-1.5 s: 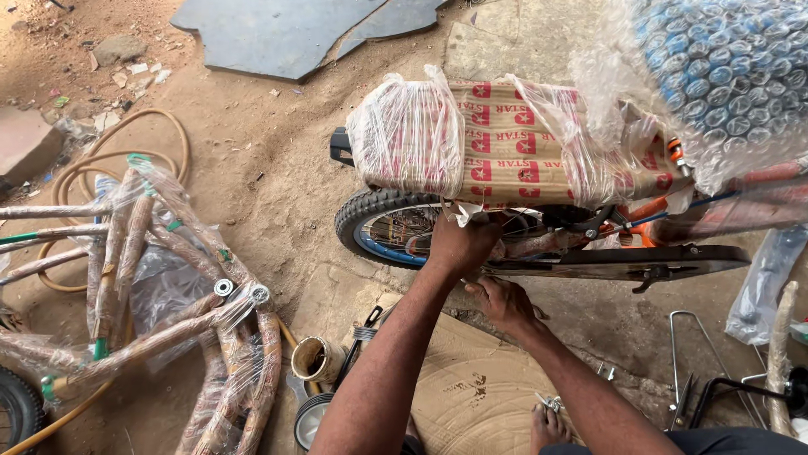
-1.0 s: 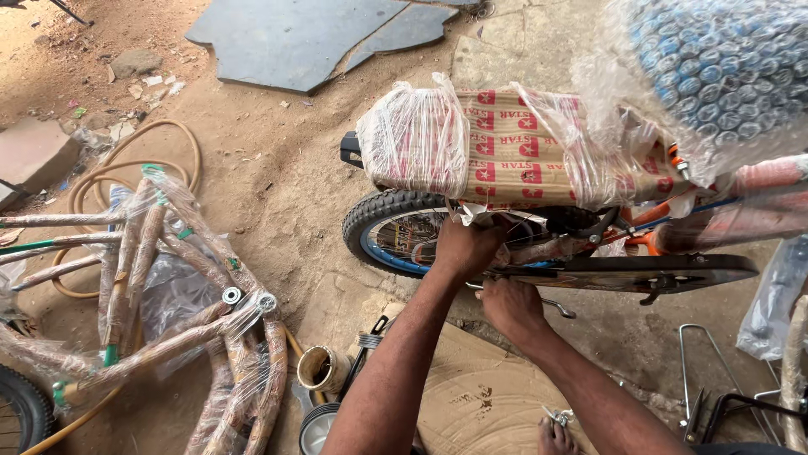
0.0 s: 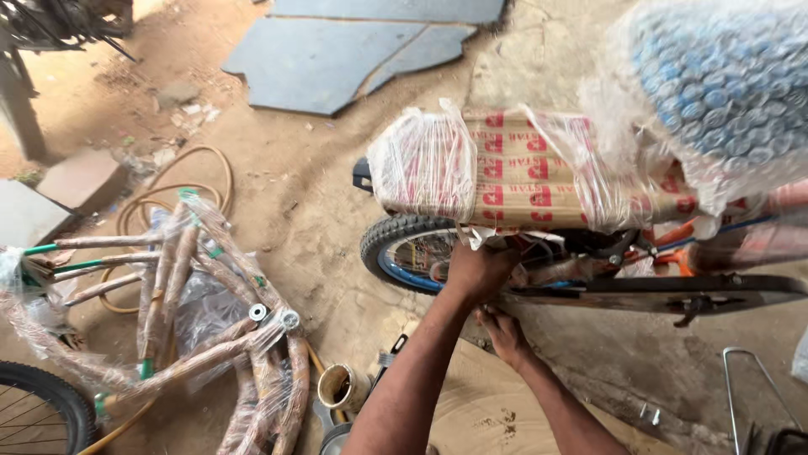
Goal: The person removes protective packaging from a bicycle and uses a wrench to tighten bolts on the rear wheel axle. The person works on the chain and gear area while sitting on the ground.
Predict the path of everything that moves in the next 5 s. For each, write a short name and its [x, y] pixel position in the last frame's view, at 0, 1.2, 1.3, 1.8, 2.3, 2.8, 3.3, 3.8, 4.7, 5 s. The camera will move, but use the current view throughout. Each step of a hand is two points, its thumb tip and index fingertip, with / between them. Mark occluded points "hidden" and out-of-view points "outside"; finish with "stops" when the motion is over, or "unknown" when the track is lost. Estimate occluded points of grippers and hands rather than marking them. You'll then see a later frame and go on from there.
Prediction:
metal offset ring wrench: [495, 322] [547, 305] [551, 309] [512, 294] [470, 307] [435, 318] [435, 323] [501, 345] [507, 308] [427, 303]
right hand: [473, 305]/[473, 311] [560, 313]/[565, 308] [565, 303]/[562, 303] [496, 296]/[499, 284] [395, 327]/[397, 321] [414, 332]/[418, 324] [403, 350]/[410, 342] [513, 328]/[506, 334] [507, 305]/[499, 304] [412, 319]/[413, 314]

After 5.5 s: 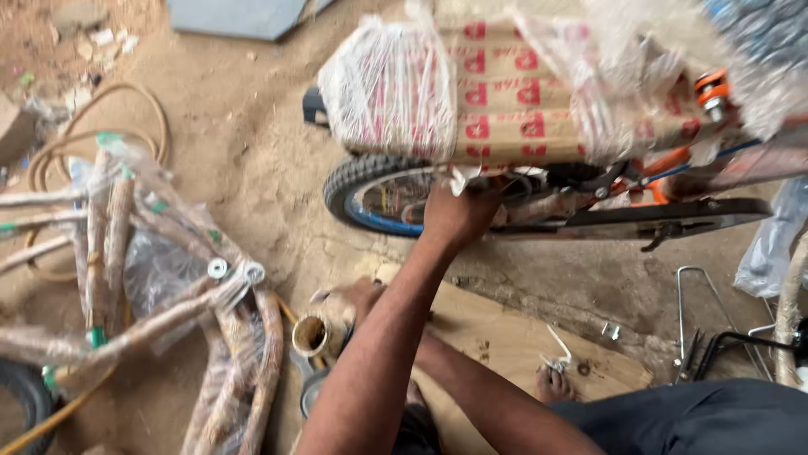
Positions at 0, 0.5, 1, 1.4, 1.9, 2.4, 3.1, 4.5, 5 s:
metal offset ring wrench: [353, 292] [520, 259] [516, 254] [420, 275] [368, 295] [534, 263] [512, 259] [451, 279] [472, 266]
left hand: [498, 190]/[489, 173] [494, 188]/[487, 189] stops
right hand: [357, 302]/[359, 294] [554, 244]/[535, 242] [534, 245]/[520, 243] [376, 272]/[382, 265] [367, 286]/[371, 285] [552, 239]/[535, 240] [532, 246]/[516, 245] [433, 258]/[433, 257] [445, 246]/[452, 245]

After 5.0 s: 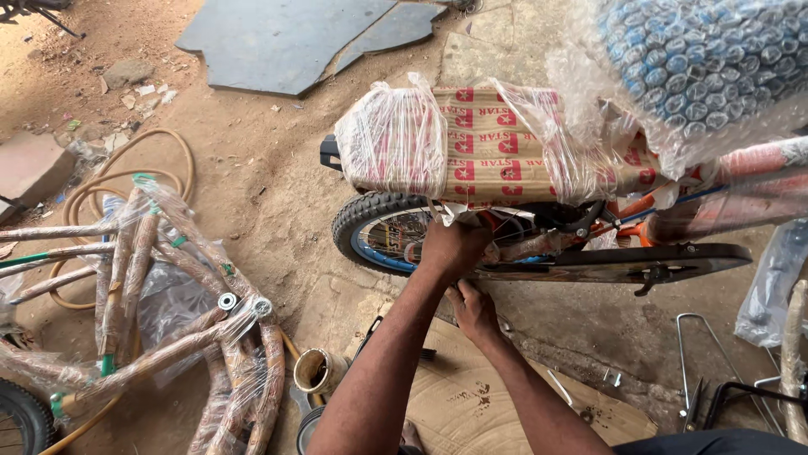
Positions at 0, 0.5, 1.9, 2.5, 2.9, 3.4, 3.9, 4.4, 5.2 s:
metal offset ring wrench: [465, 297] [498, 300] [460, 318] [499, 362] [499, 362] [499, 362] hidden hidden [490, 356]
right hand: [446, 286]/[454, 286] [464, 297]/[472, 288] [474, 301]/[476, 306] [457, 276]/[448, 287] [451, 283]/[451, 287] [448, 279]/[451, 279] [451, 281]/[453, 278] [456, 276]/[447, 286] [476, 354]/[478, 335]

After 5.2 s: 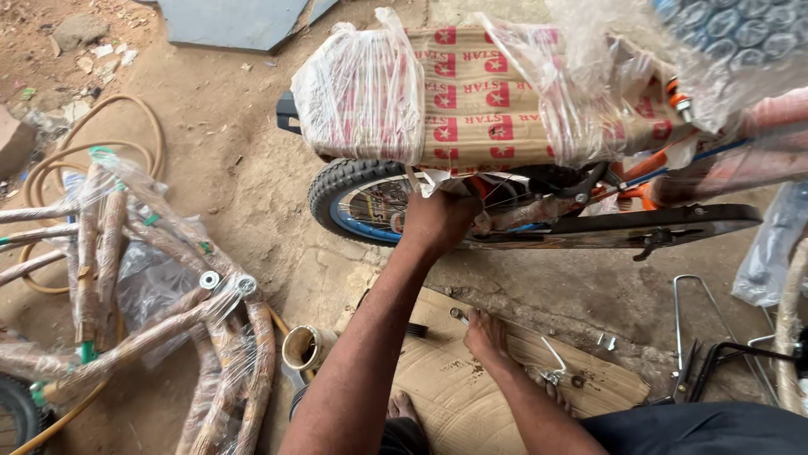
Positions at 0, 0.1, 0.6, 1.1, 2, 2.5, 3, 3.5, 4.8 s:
metal offset ring wrench: [480, 326] [478, 324] [456, 280] [503, 264] [506, 264] [468, 280] [492, 274] [453, 267] hidden
white training wheel with black arm: [415, 330] [415, 330] [415, 330] [415, 330] [415, 330] [415, 330] [415, 330] [415, 330] [390, 327]
orange child's bicycle in packaging: [555, 187] [556, 188] [557, 185] [547, 183] [551, 181] [554, 187] [554, 170] stops
left hand: [476, 200]/[471, 195] [477, 201]/[471, 198] [476, 198]/[470, 196] [469, 195]/[461, 186] [471, 191]/[465, 185] [474, 196]/[467, 195] [483, 174]/[467, 177] [438, 221]/[429, 217] [449, 236]/[448, 244]
right hand: [467, 320]/[469, 301] [458, 315]/[461, 298] [440, 255]/[435, 261] [455, 250]/[461, 255] [447, 257]/[455, 259] [439, 257]/[444, 249] [441, 262]/[461, 265] [430, 242]/[427, 250] [457, 237]/[450, 247]

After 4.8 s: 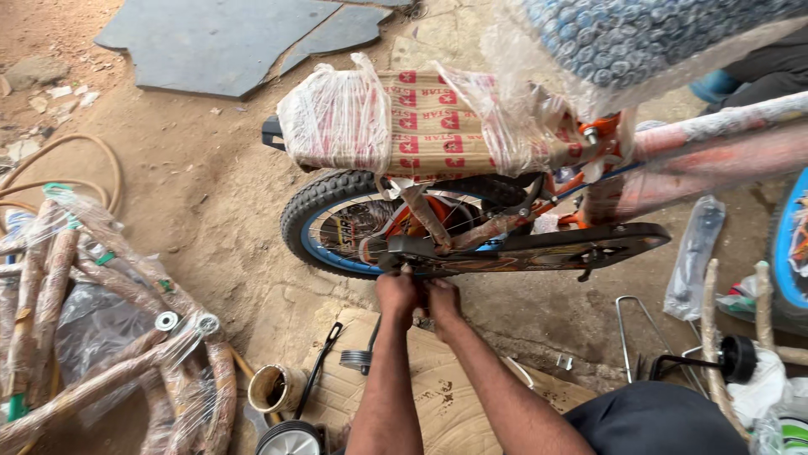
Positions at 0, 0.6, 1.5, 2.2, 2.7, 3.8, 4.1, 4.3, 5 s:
white training wheel with black arm: [359, 360] [355, 360] [353, 360] [361, 360] [360, 361] [418, 377] [424, 383] [424, 379] [429, 375]
small square metal bracket: hidden hidden hidden hidden hidden [411, 292] [424, 293] [450, 295] hidden
left hand: [414, 269]/[413, 277] [413, 267]/[410, 269] [397, 263]/[395, 260] [396, 266]/[398, 269] [390, 267]/[396, 268] [383, 280]/[401, 282] [393, 283]/[411, 286] [391, 281]/[416, 286] [393, 282]/[428, 287]
right hand: [422, 269]/[416, 278] [421, 264]/[405, 266] [412, 265]/[404, 263] [429, 266]/[415, 269] [427, 268]/[417, 270] [399, 294]/[395, 282] [417, 300]/[412, 288] [439, 302]/[435, 290] [478, 314]/[482, 300]

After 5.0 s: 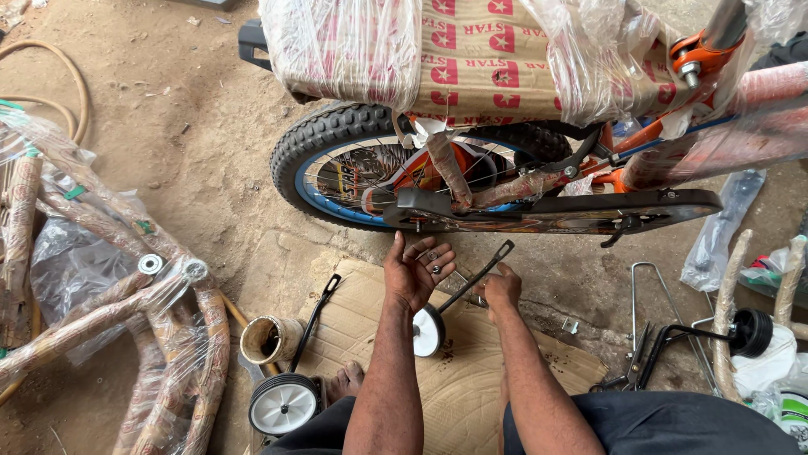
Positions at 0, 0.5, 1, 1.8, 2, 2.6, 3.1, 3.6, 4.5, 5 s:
small axle nut: [436, 268] hidden hidden hidden [521, 268] [518, 272] [428, 245] [420, 224] [423, 221] [429, 246]
left hand: [396, 234]/[433, 239] [489, 260]/[498, 278] [505, 281]/[495, 285] [484, 289]/[478, 289] [466, 287]/[461, 288] [410, 252]/[411, 254] [365, 219]/[370, 218] [357, 218]/[365, 215] [368, 219]/[378, 218] [381, 220]/[390, 220]
right hand: [484, 271]/[488, 256] [505, 254]/[483, 269] [539, 275]/[529, 276] [533, 289]/[533, 291] [539, 268]/[539, 274] [511, 267]/[517, 268] [426, 247]/[436, 239] [417, 224]/[427, 222] [420, 219]/[428, 220] [434, 255]/[436, 242]

